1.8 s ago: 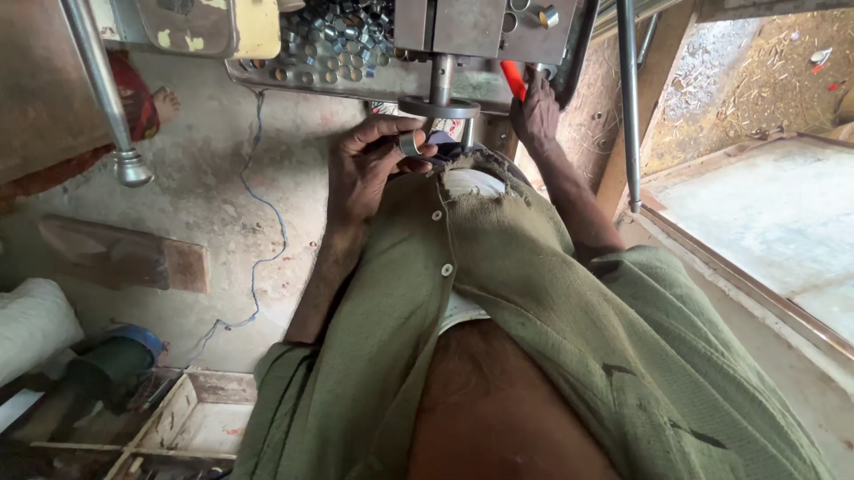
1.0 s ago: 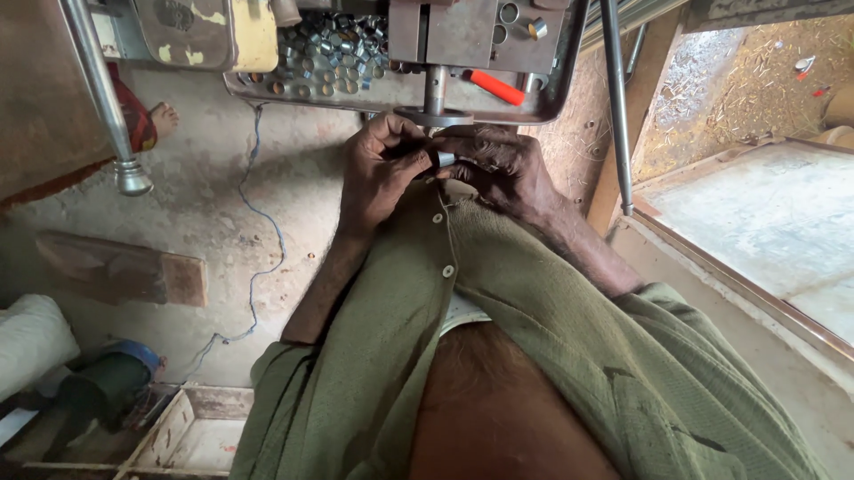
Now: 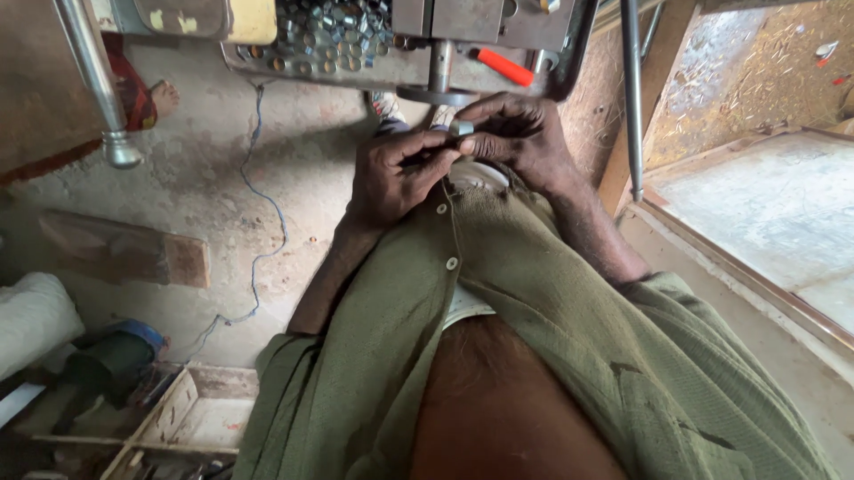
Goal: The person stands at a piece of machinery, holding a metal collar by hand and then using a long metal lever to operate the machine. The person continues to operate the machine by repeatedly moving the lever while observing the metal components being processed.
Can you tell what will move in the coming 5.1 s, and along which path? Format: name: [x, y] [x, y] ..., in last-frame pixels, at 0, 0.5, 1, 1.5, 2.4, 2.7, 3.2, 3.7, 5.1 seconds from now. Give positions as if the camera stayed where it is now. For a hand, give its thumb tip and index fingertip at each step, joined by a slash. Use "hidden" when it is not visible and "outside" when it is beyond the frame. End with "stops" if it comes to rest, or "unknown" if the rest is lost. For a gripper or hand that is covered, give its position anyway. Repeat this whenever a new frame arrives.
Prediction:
shiny metal collar: [463, 129] [483, 132] [505, 100] [505, 87] [487, 75] stops
left hand: [452, 155]/[450, 136] [473, 162]/[460, 154] [469, 221]/[454, 209] [440, 212]/[441, 210] [463, 283]/[485, 265] [595, 408]/[671, 387] [646, 428]/[729, 406] [624, 398]/[690, 370] [429, 234]/[434, 217]
right hand: [469, 142]/[464, 116] [495, 150]/[486, 119] [517, 92]/[512, 90] [494, 85]/[502, 80] [516, 177]/[511, 173] [524, 173]/[518, 167] [525, 170]/[518, 164] [525, 167]/[521, 164] [528, 27]/outside

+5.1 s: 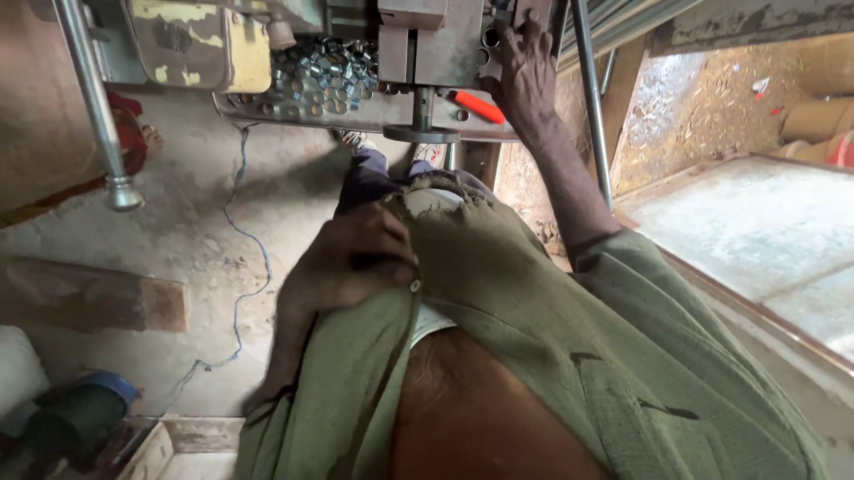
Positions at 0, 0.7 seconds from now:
shiny metal collar: [491, 37] [515, 75]
left hand: [402, 280]/[406, 263] [368, 230]/[371, 221]
right hand: [488, 81]/[496, 25] [509, 69]/[505, 61]

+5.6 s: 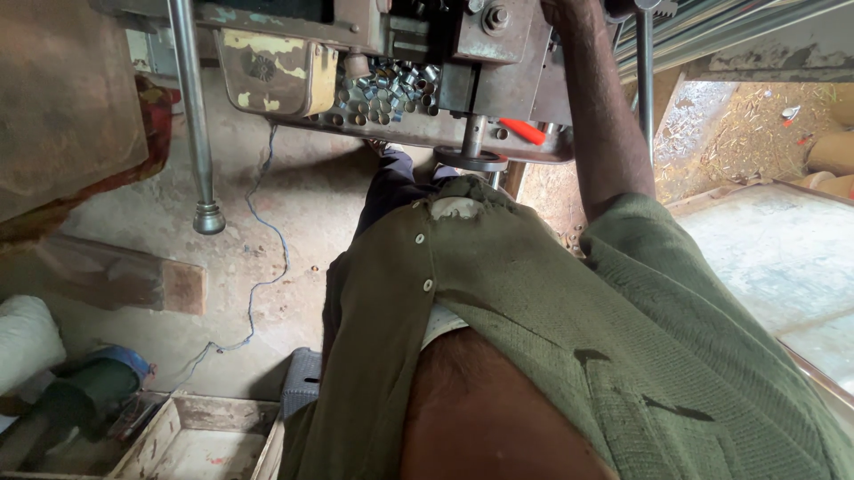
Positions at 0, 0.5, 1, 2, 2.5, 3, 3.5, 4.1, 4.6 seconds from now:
long steel lever with knob: [194, 100] [194, 100] [194, 100] [155, 107] [148, 133] [186, 100] [234, 88] [217, 57] [141, 27]
left hand: [355, 265]/[354, 254] [356, 265]/[355, 255] [330, 237]/[333, 231] [208, 131]/[172, 120] [180, 124]/[168, 139] [233, 171]/[188, 150] [270, 224]/[233, 163] [232, 220]/[220, 156] [100, 197]/outside

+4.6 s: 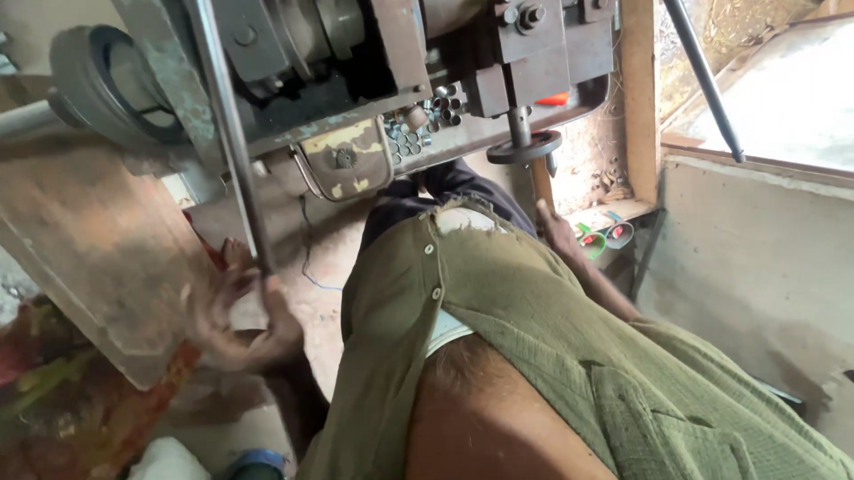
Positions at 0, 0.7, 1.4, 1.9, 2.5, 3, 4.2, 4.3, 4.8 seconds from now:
long steel lever with knob: [232, 133] [215, 196] [174, 218] [134, 189] [111, 187] [121, 187] [113, 193] stops
metal handwheel: [523, 148] [525, 162] [518, 162] [504, 160] [491, 154] [494, 156] [488, 146] stops
left hand: [261, 281]/[191, 281] [188, 370]/[186, 337] [139, 383]/[141, 363] [100, 395]/[73, 383] [77, 396]/[60, 381] [89, 400]/[65, 375] [62, 395]/[61, 372] [60, 394]/[65, 369] [70, 402]/[57, 376]
right hand: [540, 203]/[540, 219] [503, 169]/[502, 168] [491, 175]/[474, 165] [464, 177]/[459, 162] [481, 172]/[482, 176] [517, 170]/[514, 174] [561, 156]/[530, 189] [562, 154]/[530, 187] [547, 151]/[520, 184]

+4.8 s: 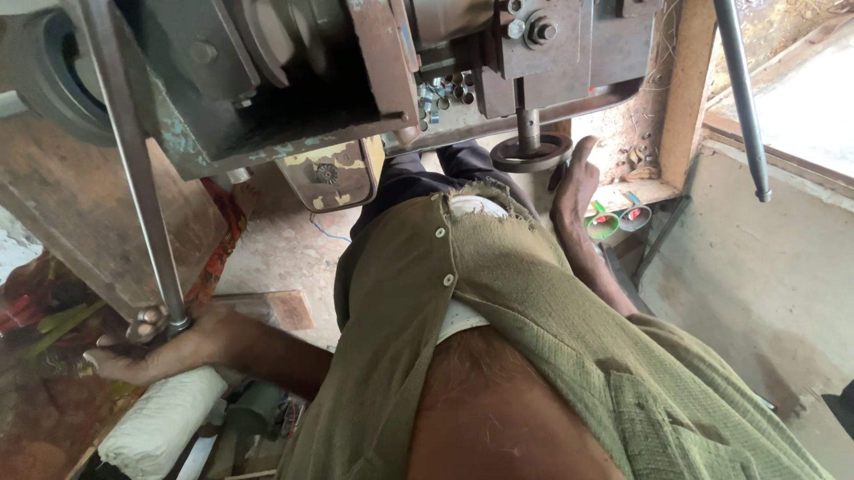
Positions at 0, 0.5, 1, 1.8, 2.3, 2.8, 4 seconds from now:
long steel lever with knob: [136, 160] [143, 166] [172, 170] [151, 161] [151, 165] stops
left hand: [103, 362]/[89, 335] [132, 342]/[94, 348] [184, 303]/[138, 354] [140, 322]/[93, 350] [148, 328]/[102, 353] [148, 317]/[100, 349] [154, 308]/[104, 357]
right hand: [588, 146]/[553, 176] [550, 171]/[542, 167] [536, 160]/[532, 154] [559, 158]/[533, 172] [597, 149]/[561, 175] [526, 157]/[524, 159] [528, 172]/[515, 168]

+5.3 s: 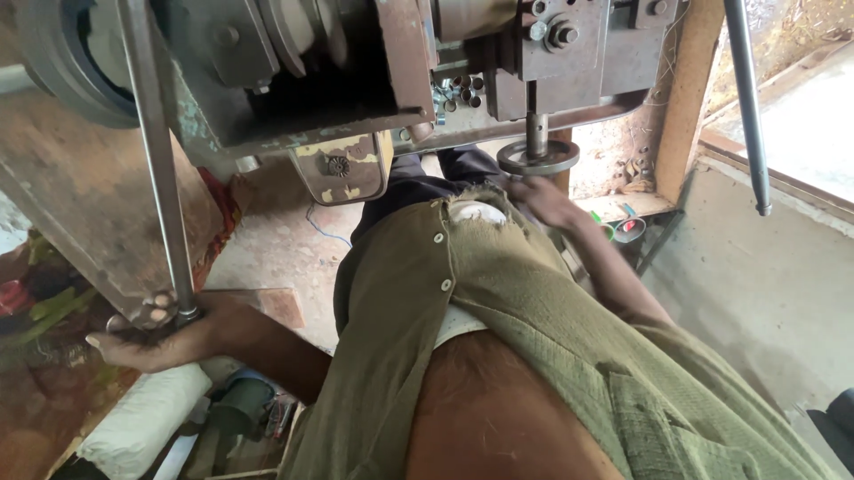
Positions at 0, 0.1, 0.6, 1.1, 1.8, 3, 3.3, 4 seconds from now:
left hand: [130, 316]/[78, 341] [151, 303]/[100, 340] [141, 299]/[92, 337] [139, 301]/[88, 339] [141, 316]/[93, 338] [119, 335]/[72, 332] [137, 306]/[86, 337] [139, 306]/[91, 333]
right hand: [517, 177]/[514, 172] [513, 164]/[509, 158] [550, 177]/[546, 168] [590, 159]/[550, 162] [524, 167]/[516, 177] [520, 165]/[518, 160] [577, 156]/[544, 170] [538, 166]/[529, 183]

